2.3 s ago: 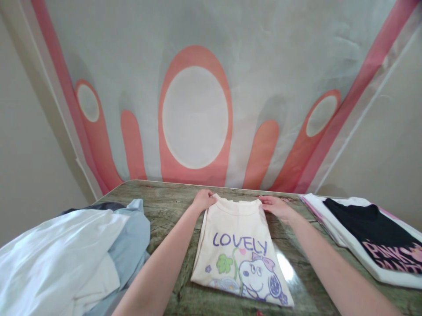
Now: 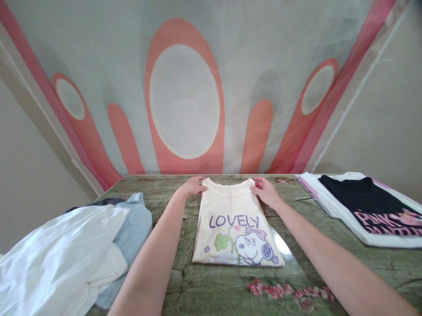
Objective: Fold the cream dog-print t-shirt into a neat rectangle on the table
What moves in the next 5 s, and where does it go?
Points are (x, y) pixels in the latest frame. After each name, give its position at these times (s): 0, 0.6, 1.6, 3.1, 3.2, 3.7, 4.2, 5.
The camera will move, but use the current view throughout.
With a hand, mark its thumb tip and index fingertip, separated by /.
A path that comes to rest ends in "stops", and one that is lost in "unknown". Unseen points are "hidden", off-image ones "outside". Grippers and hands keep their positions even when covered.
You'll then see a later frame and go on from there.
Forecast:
cream dog-print t-shirt: (234, 221) (236, 225) (236, 225) (234, 223) (234, 225) (252, 231) (259, 247) (246, 259)
left hand: (207, 190)/(208, 183) (235, 194)/(228, 183) (203, 191)/(203, 182) (211, 191)/(206, 181) (215, 188)/(212, 177) (263, 279)/(265, 241) (230, 202)/(230, 185) (212, 231)/(216, 222)
right hand: (251, 188)/(252, 180) (254, 190)/(253, 181) (251, 192)/(251, 183) (251, 188)/(253, 188) (257, 192)/(261, 192) (307, 224)/(303, 215) outside (323, 300)/(298, 286)

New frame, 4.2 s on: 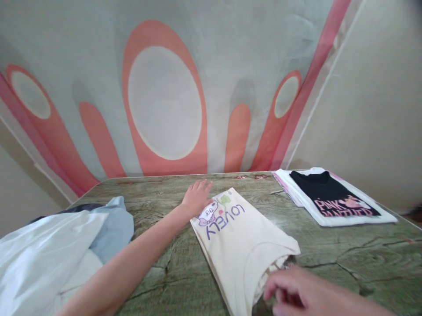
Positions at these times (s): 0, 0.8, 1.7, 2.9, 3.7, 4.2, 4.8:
cream dog-print t-shirt: (239, 239) (227, 250) (231, 232) (226, 230) (232, 242) stops
left hand: (212, 200)/(213, 184) (194, 228)/(199, 220) (194, 209)/(195, 206) (204, 186)/(203, 177) (223, 223)/(221, 208) (218, 193)/(214, 190) (217, 192)/(214, 193)
right hand: (275, 300)/(269, 298) (285, 275)/(266, 266) (267, 202)/(266, 207) unknown

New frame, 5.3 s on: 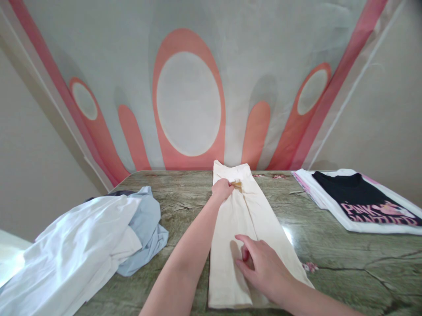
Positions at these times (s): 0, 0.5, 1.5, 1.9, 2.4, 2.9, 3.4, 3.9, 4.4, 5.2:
cream dog-print t-shirt: (245, 232) (245, 232) (246, 232) (248, 232) (250, 232) (250, 232) (254, 236) (251, 234) (249, 228) (249, 229)
left hand: (234, 187)/(231, 189) (233, 186)/(231, 187) (233, 185)/(232, 188) (234, 185)/(233, 186) (235, 185)/(234, 187) (235, 185)/(233, 187) (238, 200)/(237, 189) stops
right hand: (241, 261)/(235, 241) (244, 254)/(239, 232) (240, 252)/(233, 251) (245, 251)/(239, 254) (251, 255)/(243, 255) (253, 260)/(245, 256) (252, 226)/(251, 232) (241, 187)/(240, 187) stops

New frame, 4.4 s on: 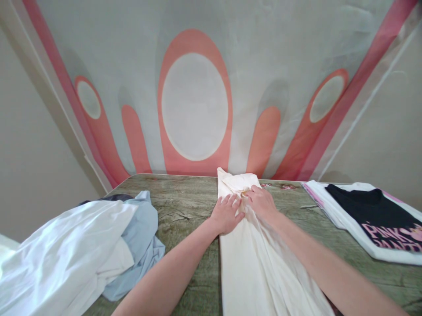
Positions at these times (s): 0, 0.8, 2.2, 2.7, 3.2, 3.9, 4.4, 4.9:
left hand: (245, 214)/(242, 199) (245, 216)/(242, 201) (234, 206)/(232, 196) (239, 220)/(235, 204) (247, 300)/(251, 260) (250, 220)/(243, 201) (249, 210)/(244, 193) (244, 192)/(241, 196)
right hand: (249, 196)/(247, 198) (249, 197)/(249, 199) (254, 192)/(248, 187) (248, 197)/(247, 188) (248, 198)/(247, 188) (247, 197)/(248, 188) (247, 192)/(248, 184) (264, 233)/(264, 226)

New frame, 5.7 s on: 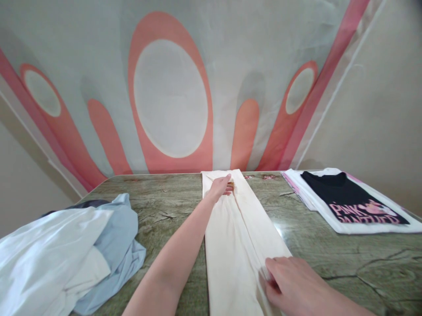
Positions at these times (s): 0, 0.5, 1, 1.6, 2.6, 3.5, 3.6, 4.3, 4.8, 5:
left hand: (231, 174)/(232, 179) (230, 175)/(231, 178) (229, 173)/(230, 177) (225, 179)/(226, 177) (224, 181)/(223, 175) (252, 200)/(253, 194) (252, 201)/(253, 193) (258, 207)/(253, 192) stops
right hand: (274, 281)/(274, 287) (285, 278)/(289, 287) (278, 282)/(282, 292) (269, 283)/(271, 293) (258, 287)/(266, 296) (262, 204)/(250, 201) (265, 207)/(251, 203) (277, 224)/(259, 219) (313, 278)/(291, 277) (292, 248)/(273, 243)

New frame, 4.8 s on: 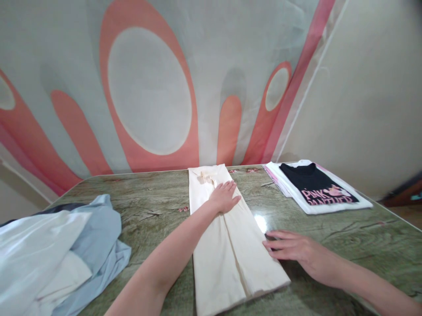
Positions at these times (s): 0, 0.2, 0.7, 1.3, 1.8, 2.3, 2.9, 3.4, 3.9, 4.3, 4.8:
left hand: (240, 197)/(237, 185) (240, 197)/(237, 184) (238, 194)/(237, 184) (240, 205)/(240, 192) (261, 266)/(276, 254) (276, 296)/(291, 279) (194, 195)/(191, 181) (195, 203)/(193, 185) (196, 214)/(196, 208) (195, 227)/(194, 223) (201, 197)/(201, 191)
right hand: (285, 253)/(268, 255) (268, 230)/(253, 228) (238, 213)/(236, 200) (250, 222)/(242, 205) (237, 199)/(231, 189) (237, 200)/(231, 190) (241, 199)/(236, 194) (240, 198)/(238, 191) (241, 202)/(236, 192) (244, 212)/(239, 214) (240, 209)/(237, 210)

